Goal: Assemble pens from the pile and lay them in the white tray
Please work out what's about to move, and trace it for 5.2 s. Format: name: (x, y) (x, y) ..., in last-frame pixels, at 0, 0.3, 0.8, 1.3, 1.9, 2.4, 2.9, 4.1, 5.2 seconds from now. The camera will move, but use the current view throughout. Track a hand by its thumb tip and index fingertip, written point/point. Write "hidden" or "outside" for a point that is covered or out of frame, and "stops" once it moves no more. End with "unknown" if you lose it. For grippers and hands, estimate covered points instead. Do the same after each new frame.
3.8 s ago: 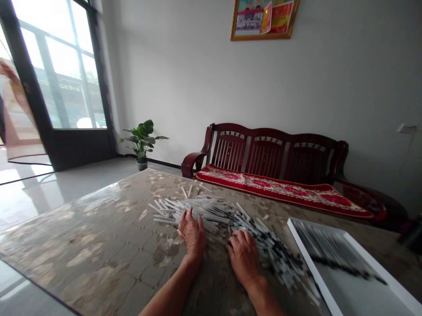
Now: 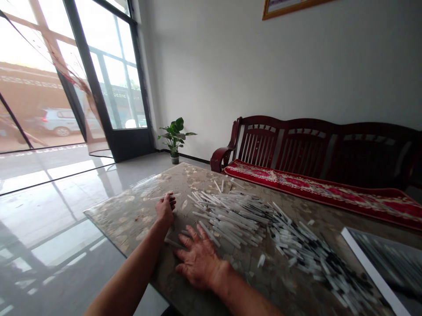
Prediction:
translucent pen barrel: (163, 197) (173, 196) (191, 209) (207, 213) (254, 222) (273, 237) (272, 233) (264, 223) (285, 242)
left hand: (170, 192)/(172, 195) (180, 191)/(182, 193) (199, 203)/(201, 206) (216, 208)/(217, 210) (255, 216)/(255, 222) (279, 228)/(282, 237) (274, 225)/(275, 228) (264, 219)/(263, 220) (286, 237)/(286, 241)
right hand: (174, 271)/(175, 252) (200, 233)/(203, 219) (215, 239)/(210, 235) (307, 238)/(299, 235) (334, 242)/(329, 241) (340, 258)/(343, 267) (346, 258)/(340, 252) (326, 245)/(321, 243) (304, 256)/(306, 258)

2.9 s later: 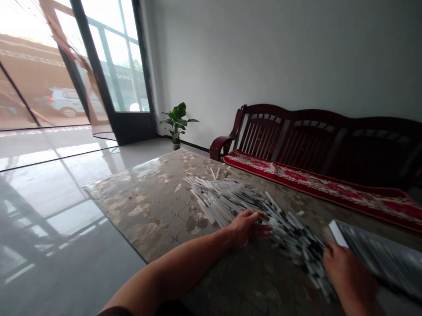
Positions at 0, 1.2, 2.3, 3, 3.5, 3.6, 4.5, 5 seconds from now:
translucent pen barrel: (258, 219) (252, 210) (268, 228) (258, 215) (257, 216) (258, 216) (265, 219) (265, 219)
black pen tip: hidden hidden hidden (315, 247) (303, 234) (294, 230) (280, 227) (279, 227)
left hand: (260, 212)/(261, 215) (252, 206)/(251, 207) (271, 224)/(270, 228) (265, 217)/(263, 215) (266, 218)/(263, 216) (266, 218)/(263, 216) (270, 220)/(265, 218) (269, 219)/(265, 219)
right hand: (328, 248)/(323, 243) (309, 235)/(305, 233) (284, 242)/(287, 244) (319, 255)/(310, 247) (304, 237)/(300, 234) (295, 232)/(292, 230) (280, 227)/(280, 227) (280, 228)/(279, 228)

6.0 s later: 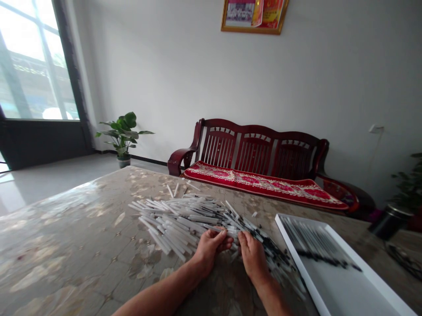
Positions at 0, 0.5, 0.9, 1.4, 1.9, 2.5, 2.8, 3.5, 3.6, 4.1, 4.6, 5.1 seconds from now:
translucent pen barrel: (226, 232) (226, 231) (225, 232) (226, 237) (217, 225) (223, 230) (225, 230) (230, 231) (229, 232) (304, 223) (291, 231) hidden
translucent pen cap: hidden hidden hidden hidden (236, 253) (242, 235) (239, 236) hidden hidden hidden hidden hidden
left hand: (228, 231)/(225, 232) (228, 231)/(226, 233) (229, 232)/(226, 233) (229, 227)/(235, 247) (223, 224)/(223, 224) (223, 227)/(220, 226) (225, 229)/(222, 228) (226, 230)/(223, 228) (228, 233)/(225, 229) (231, 241)/(229, 241) (219, 255)/(226, 251) (207, 268)/(219, 258)
right hand: (240, 232)/(237, 242) (240, 232)/(237, 241) (238, 233)/(237, 243) (247, 232)/(249, 247) (241, 254)/(234, 253) (244, 235)/(242, 234) (241, 235)/(237, 235) (236, 235)/(236, 232) (238, 233)/(238, 232) (301, 212)/(305, 218) (307, 223)/(304, 214) (281, 220)/(277, 215)

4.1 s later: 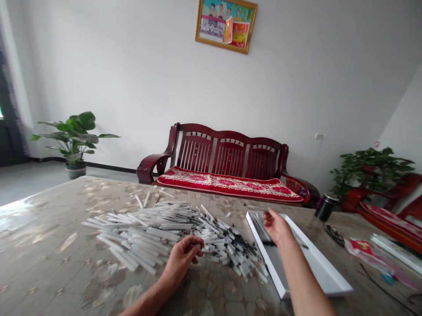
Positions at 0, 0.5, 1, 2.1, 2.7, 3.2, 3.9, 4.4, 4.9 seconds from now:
translucent pen barrel: (267, 217) (260, 226) hidden hidden hidden hidden hidden hidden hidden
translucent pen barrel: hidden hidden hidden (177, 222) (195, 233) (194, 237) stops
thin pen refill: hidden hidden hidden hidden hidden hidden (245, 237) (214, 237) (213, 238)
left hand: (204, 244)/(202, 244) (193, 261)/(199, 256) (180, 277)/(193, 265) (178, 212)/(181, 216) (199, 227)/(199, 232) (199, 227)/(197, 231) (198, 227)/(195, 231) (195, 227)/(193, 230) (200, 228)/(196, 233)
right hand: (265, 208)/(268, 213) (271, 217)/(270, 209) (251, 217)/(247, 214) (196, 226)/(191, 227) (215, 226)/(209, 223) (226, 228)/(218, 218) (249, 238)/(245, 239) (219, 239)/(213, 237) (219, 240)/(213, 236)

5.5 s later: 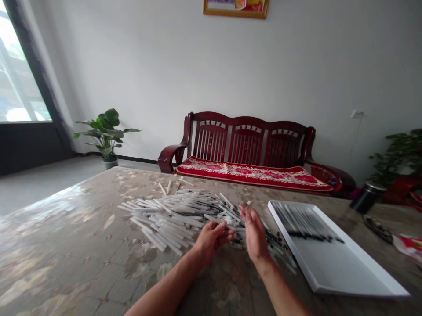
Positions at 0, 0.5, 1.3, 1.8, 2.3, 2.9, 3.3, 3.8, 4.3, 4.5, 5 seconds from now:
translucent pen barrel: (222, 227) (212, 219) (214, 221) (214, 218) (221, 222) stops
black pen tip: hidden hidden (262, 224) (262, 219) (236, 222) (234, 224) (234, 223) (233, 223) (232, 224) (233, 224) hidden
left hand: (227, 221)/(225, 224) (220, 217)/(217, 218) (221, 217)/(219, 219) (221, 217)/(219, 218) (223, 220)/(220, 218) (221, 220)/(219, 219) (222, 219)/(219, 219) stops
right hand: (249, 214)/(243, 205) (265, 224)/(259, 220) (263, 223)/(262, 227) (263, 218)/(259, 218) (235, 221)/(233, 223) (234, 226)/(232, 221) (234, 223)/(234, 221) (234, 224)/(233, 222) (233, 224)/(232, 223) (234, 224)/(231, 224) (234, 223)/(231, 228)

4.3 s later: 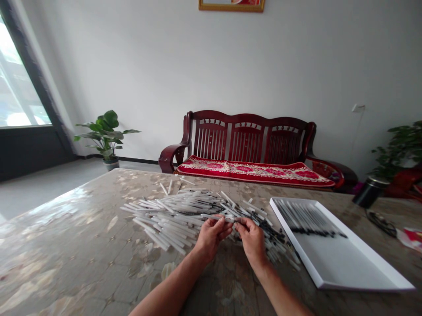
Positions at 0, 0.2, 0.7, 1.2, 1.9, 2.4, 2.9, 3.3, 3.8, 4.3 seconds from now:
right hand: (236, 222)/(234, 221) (236, 222)/(233, 222) (236, 221)/(234, 226) (237, 221)/(235, 232) (237, 222)/(235, 234) (237, 221)/(236, 235) (242, 216)/(239, 231) (273, 221)/(268, 222) (270, 228)/(266, 230) (269, 223)/(268, 226)

